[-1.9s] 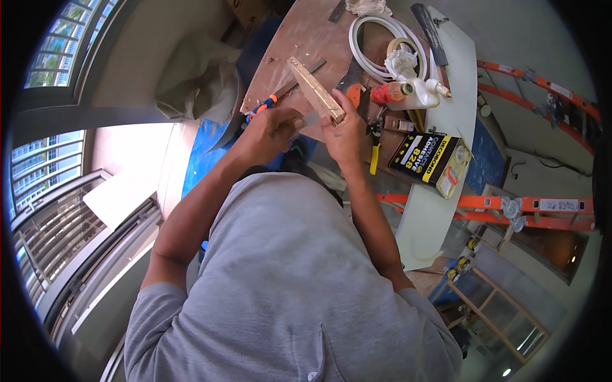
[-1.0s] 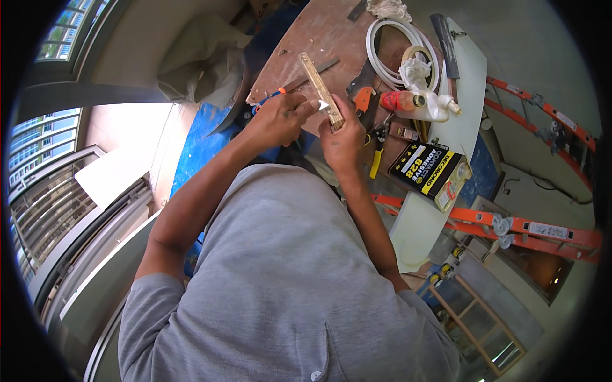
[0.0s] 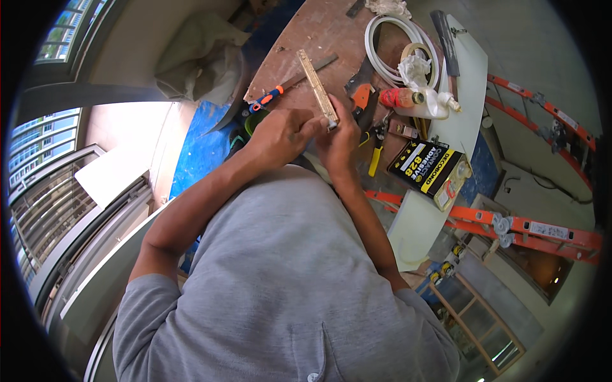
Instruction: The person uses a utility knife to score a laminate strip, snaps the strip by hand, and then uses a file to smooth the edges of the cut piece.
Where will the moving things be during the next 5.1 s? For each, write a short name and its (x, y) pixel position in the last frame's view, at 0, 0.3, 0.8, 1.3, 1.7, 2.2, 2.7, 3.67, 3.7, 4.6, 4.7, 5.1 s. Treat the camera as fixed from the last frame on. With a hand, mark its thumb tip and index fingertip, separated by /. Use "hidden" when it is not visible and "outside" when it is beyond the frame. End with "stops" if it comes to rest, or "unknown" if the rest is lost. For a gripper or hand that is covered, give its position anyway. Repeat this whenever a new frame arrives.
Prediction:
plywood board with printed laminate face: (318, 88) (317, 90) (314, 88) (315, 88) (315, 88) (315, 88) (317, 89) (316, 83) (314, 85) (325, 77) (331, 80) (334, 83)
silver utility knife: (326, 126) (317, 113) (315, 111) (316, 110) (315, 113) (312, 107) (317, 116) (332, 126) (326, 119) (318, 92) (307, 78) (297, 79)
left hand: (320, 117)/(309, 123) (315, 111)/(303, 120) (312, 109)/(303, 119) (311, 106)/(302, 114) (310, 114)/(303, 121) (310, 109)/(299, 119) (313, 117)/(302, 123) (323, 118)/(307, 129) (319, 112)/(305, 126) (305, 102)/(313, 91) (297, 95)/(302, 85) (297, 88)/(295, 79)
right hand: (317, 123)/(330, 96) (317, 122)/(330, 96) (316, 122)/(329, 97) (316, 122)/(329, 97) (316, 120)/(329, 96) (318, 122)/(330, 96) (316, 121)/(331, 96) (313, 119)/(328, 94) (313, 119)/(329, 94) (334, 91)/(339, 82) (343, 88)/(345, 83) (347, 97)/(364, 79)

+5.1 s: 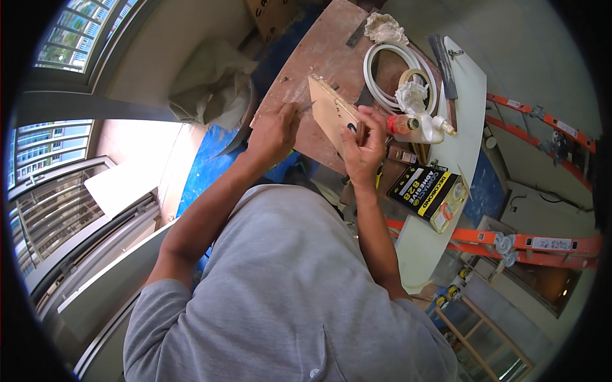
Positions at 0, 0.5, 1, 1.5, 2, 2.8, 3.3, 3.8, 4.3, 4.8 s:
silver utility knife: (298, 109) (317, 120) (314, 118) (315, 115) (301, 98) (328, 132) (297, 98) (307, 101) (303, 82) (310, 89)
left hand: (298, 118)/(297, 109) (303, 129)/(307, 117) (299, 127)/(305, 117) (303, 126)/(303, 116) (290, 110)/(293, 99) (333, 138)/(322, 146) (295, 108)/(290, 106) (297, 109)/(297, 102) (294, 92)/(297, 84) (297, 96)/(302, 88)
right hand: (343, 126)/(358, 109) (325, 135)/(337, 114) (325, 135)/(336, 115) (322, 134)/(336, 114) (320, 138)/(333, 116) (331, 135)/(335, 128) (330, 131)/(345, 111) (334, 136)/(345, 112) (338, 133)/(349, 111) (338, 133)/(348, 111)

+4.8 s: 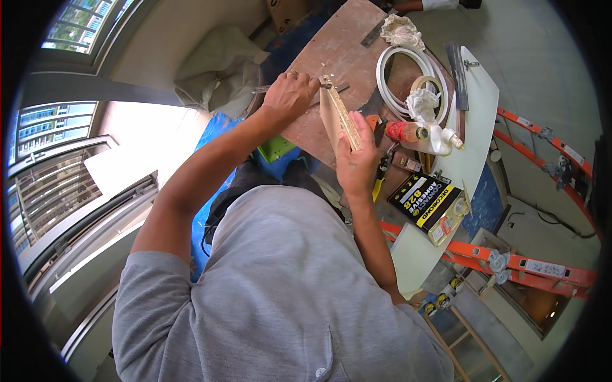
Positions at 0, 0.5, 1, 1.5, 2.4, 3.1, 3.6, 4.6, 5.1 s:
silver utility knife: (319, 86) (324, 85) (321, 83) (312, 73) (328, 71) (325, 89) (318, 72) (326, 84) (313, 72)
left hand: (305, 92)/(310, 85) (311, 90)/(317, 82) (308, 87)/(311, 82) (302, 76)/(301, 73) (320, 87)/(315, 89) (314, 93)/(318, 89) (327, 86)/(331, 74) (327, 99)/(331, 95) (308, 64)/(304, 67)
right hand: (344, 135)/(357, 113) (347, 132)/(360, 111) (346, 132)/(359, 112) (347, 135)/(359, 116) (367, 123)/(362, 122) (368, 120)/(393, 107) (364, 118)/(381, 102) (358, 124)/(376, 106) (359, 128)/(378, 107)

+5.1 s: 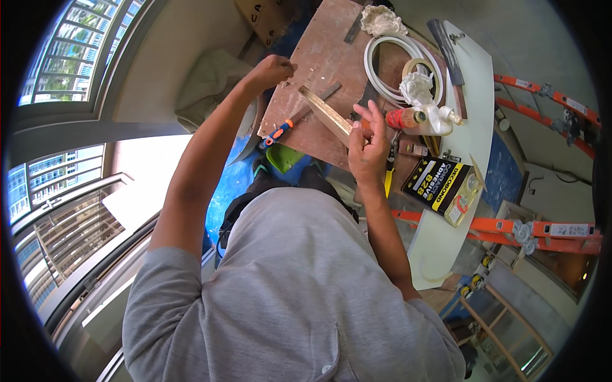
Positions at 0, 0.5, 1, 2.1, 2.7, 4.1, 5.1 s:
plywood board with printed laminate face: (328, 117) (330, 121) (334, 122) (337, 149) (330, 142) (333, 153) (329, 141)
silver utility knife: (302, 79) (290, 72) hidden (298, 109) (317, 102) (306, 101) (311, 112)
left hand: (296, 73)/(293, 76) (306, 87)/(306, 85) (274, 90)/(275, 87) (314, 110)/(311, 96) (330, 110)/(329, 107) (324, 103)/(321, 101) (312, 115)/(305, 116)
right hand: (355, 125)/(369, 101) (361, 128)/(375, 105) (367, 132)/(379, 110) (340, 179)/(357, 159) (330, 161)/(343, 132) (329, 140)/(344, 109) (325, 162)/(342, 132)

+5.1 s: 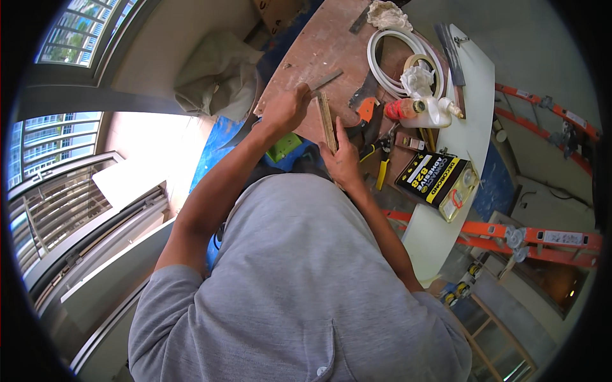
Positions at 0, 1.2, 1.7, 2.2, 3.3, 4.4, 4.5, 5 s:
plywood board with printed laminate face: (326, 124) (327, 123) (326, 124) (327, 124) (322, 138) (327, 137) stops
silver utility knife: (311, 94) (317, 119) (313, 110) (313, 101) (295, 102) (298, 111) stops
left hand: (312, 96)/(305, 97) (313, 117)/(308, 118) (315, 113)/(309, 112) (313, 105)/(306, 107) (298, 91)/(301, 103) (314, 89)/(315, 99) stops
right hand: (320, 144)/(340, 117) (320, 143)/(341, 118) (321, 143)/(341, 118) (320, 144)/(341, 118) (317, 108)/(321, 103) (335, 106)/(334, 112) (340, 120)/(337, 127) (332, 129)/(337, 128)

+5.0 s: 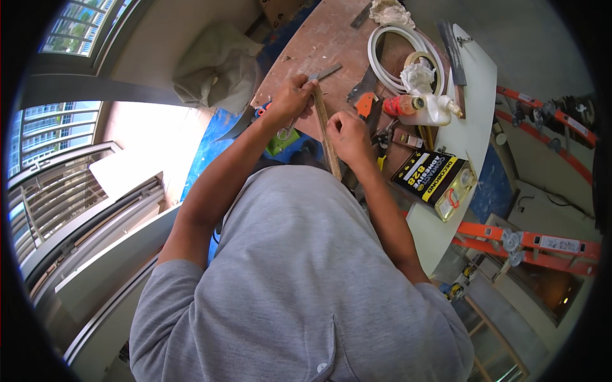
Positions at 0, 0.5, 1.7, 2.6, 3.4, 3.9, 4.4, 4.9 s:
plywood board with printed laminate face: (325, 132) (328, 132) (332, 133) (399, 127) (337, 122) (324, 119) (333, 128) (313, 131)
silver utility knife: (297, 105) (311, 85) (303, 103) (304, 80) (298, 74) (291, 66) stops
left hand: (316, 81)/(315, 93) (320, 80)/(316, 93) (323, 79)/(320, 92) (313, 62)/(303, 45) (308, 51)/(316, 54) (285, 73)/(288, 72) (275, 99)/(287, 90) (278, 106)/(284, 101)
right hand: (329, 123)/(334, 122) (351, 121)/(350, 124) (357, 144)/(363, 136) (431, 168)/(433, 159) (412, 171)/(403, 164) (351, 157)/(352, 136) (358, 166)/(361, 148) (309, 176)/(322, 159)

